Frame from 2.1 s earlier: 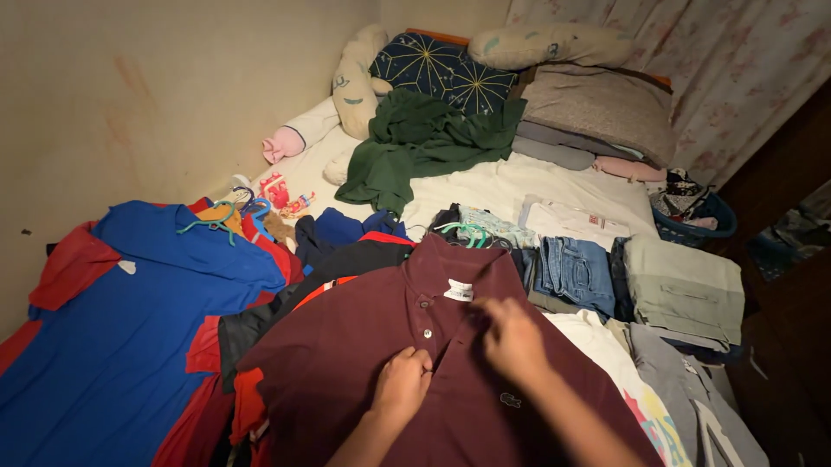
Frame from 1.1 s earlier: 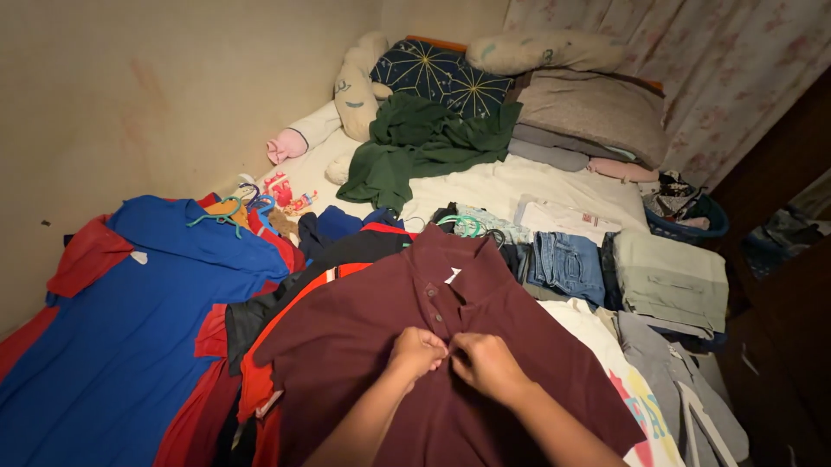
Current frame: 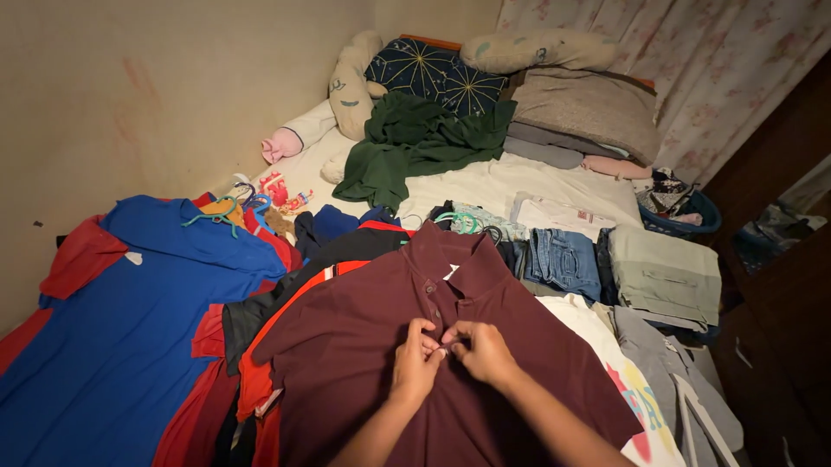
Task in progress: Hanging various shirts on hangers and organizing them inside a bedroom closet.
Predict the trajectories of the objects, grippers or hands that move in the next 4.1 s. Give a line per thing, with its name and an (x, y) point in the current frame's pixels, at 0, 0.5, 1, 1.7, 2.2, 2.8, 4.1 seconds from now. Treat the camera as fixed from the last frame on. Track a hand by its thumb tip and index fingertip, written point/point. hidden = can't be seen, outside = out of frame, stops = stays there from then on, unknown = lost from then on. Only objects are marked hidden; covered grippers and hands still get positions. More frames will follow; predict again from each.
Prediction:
left hand: (440, 350)/(431, 327) (441, 349)/(441, 346) (444, 349)/(437, 348) (440, 352)/(435, 351) (428, 314)/(427, 301) (445, 303)/(445, 295) (445, 305)/(439, 289)
right hand: (455, 346)/(449, 339) (456, 344)/(457, 324) (453, 341)/(452, 323) (469, 342)/(459, 323) (471, 321)/(468, 305) (462, 305)/(457, 298) (461, 306)/(456, 296)

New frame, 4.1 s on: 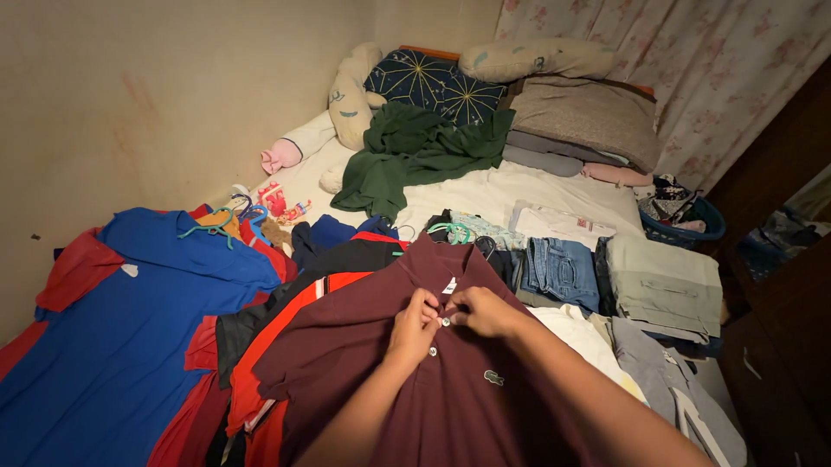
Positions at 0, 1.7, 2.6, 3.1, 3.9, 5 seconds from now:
white hanger with metal hook: (696, 427) (813, 414) (462, 297) (487, 344) (430, 285) (417, 298)
left hand: (438, 321)/(432, 304) (423, 281)/(428, 268) (429, 272)/(437, 238) (413, 333)/(417, 313) (364, 302)/(370, 289) (343, 303)/(345, 288)
right hand: (455, 322)/(450, 312) (825, 448)/outside (456, 310)/(460, 289) (478, 366)/(449, 334) (541, 364)/(536, 352) (552, 309)/(544, 324)

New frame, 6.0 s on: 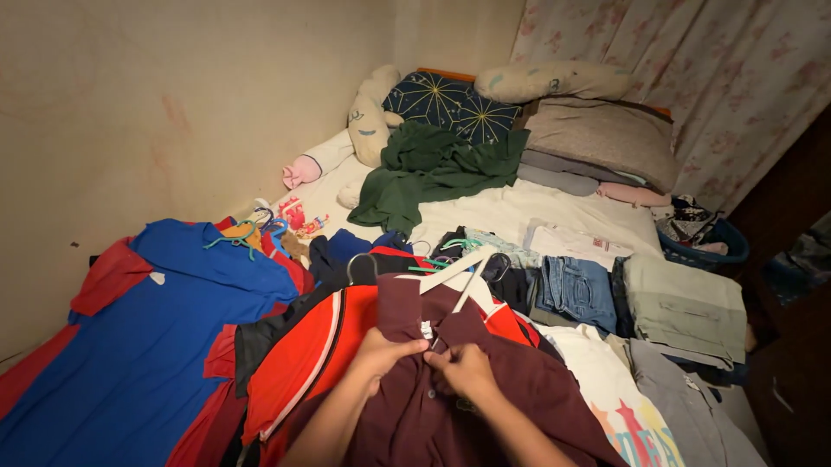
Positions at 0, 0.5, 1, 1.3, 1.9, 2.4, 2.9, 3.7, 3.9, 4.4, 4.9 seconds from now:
maroon polo shirt: (441, 402) (441, 406) (444, 406) (442, 409) (443, 441) (431, 428) (427, 418) (438, 404) (445, 411) (458, 420) (475, 418)
white hanger with metal hook: (439, 279) (450, 284) (456, 287) (451, 279) (450, 281) (446, 286) (424, 306) (464, 281) (475, 287) (498, 270) (513, 259)
left hand: (423, 346)/(419, 330) (431, 354)/(428, 345) (429, 351)/(428, 348) (426, 344)/(409, 351) (438, 346)/(429, 338) (406, 329)/(401, 308) (354, 320)/(359, 305) (416, 287)/(417, 274) (424, 292)/(418, 270) (409, 305)/(405, 284) (418, 285)/(416, 266)
right hand: (426, 357)/(436, 370) (434, 351)/(433, 360) (440, 347)/(437, 354) (435, 348)/(436, 359) (449, 356)/(448, 360) (500, 342)/(498, 349) (529, 311)/(526, 315) (461, 318)/(483, 256) (470, 299)/(488, 273) (508, 287)/(536, 267) (579, 311)/(564, 320)

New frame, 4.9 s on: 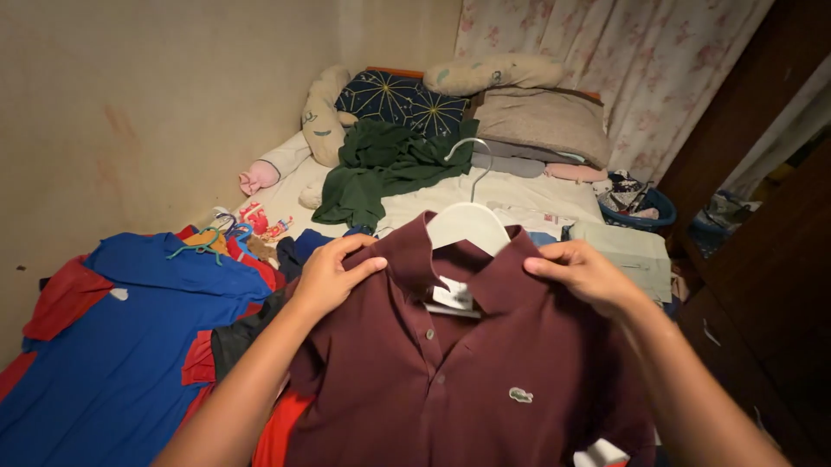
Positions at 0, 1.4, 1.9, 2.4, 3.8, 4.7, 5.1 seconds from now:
maroon polo shirt: (448, 376) (438, 381) (441, 388) (437, 412) (437, 415) stops
white hanger with metal hook: (467, 231) (455, 293) stops
left hand: (384, 263)/(381, 247) (438, 368)/(439, 357) (438, 369)/(436, 368) (440, 353)/(442, 343) (456, 357)/(457, 345) (451, 355)/(446, 342) (454, 357)/(449, 356)
right hand: (529, 269)/(518, 280) (468, 378)/(455, 363) (462, 366)/(449, 354) (462, 358)/(457, 352) (463, 356)/(459, 346) (465, 353)/(465, 346) (463, 351)/(467, 336)

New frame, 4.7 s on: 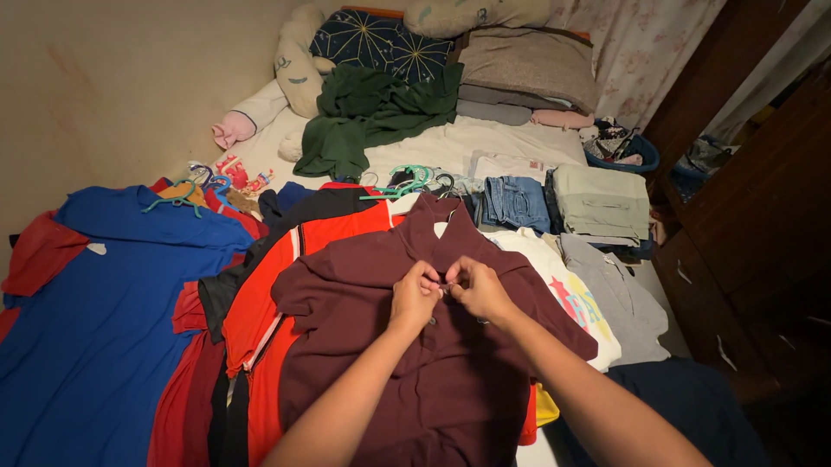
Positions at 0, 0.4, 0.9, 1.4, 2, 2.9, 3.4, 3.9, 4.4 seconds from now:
left hand: (438, 291)/(434, 279) (441, 292)/(437, 291) (432, 327)/(428, 326) (427, 288)/(424, 284) (412, 280)/(418, 274) (412, 279)/(422, 261) (424, 287)/(442, 272) (437, 273)/(437, 267) (436, 282)/(441, 276)
right hand: (452, 288)/(452, 282) (450, 286)/(454, 273) (461, 287)/(451, 276) (442, 292)/(441, 289) (453, 283)/(448, 276) (470, 280)/(461, 273) (471, 297)/(459, 289) (464, 291)/(460, 280) (458, 282)/(459, 275)

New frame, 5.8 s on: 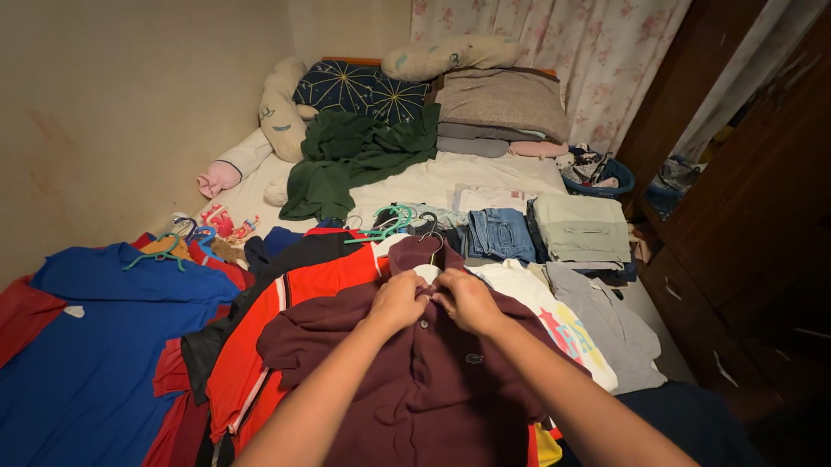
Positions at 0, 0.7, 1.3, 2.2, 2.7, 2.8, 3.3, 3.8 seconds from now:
maroon polo shirt: (419, 376) (420, 381) (419, 382) (418, 388) (422, 392) (424, 394) (426, 400) (428, 401)
white hanger with metal hook: (426, 274) (426, 274) (426, 274) (426, 295) (427, 306) (426, 308) (426, 302) (427, 294)
left hand: (428, 297)/(427, 290) (430, 309)/(424, 301) (428, 317)/(426, 310) (390, 303)/(398, 280) (378, 299)/(390, 298) (374, 302)/(387, 301) (377, 334)/(383, 303) (385, 341)/(389, 338)
right hand: (437, 297)/(439, 288) (437, 304)/(434, 304) (436, 309)/(437, 316) (444, 272)/(460, 283) (482, 298)/(475, 294) (483, 302)/(477, 296) (495, 333)/(489, 314) (474, 336)/(472, 335)

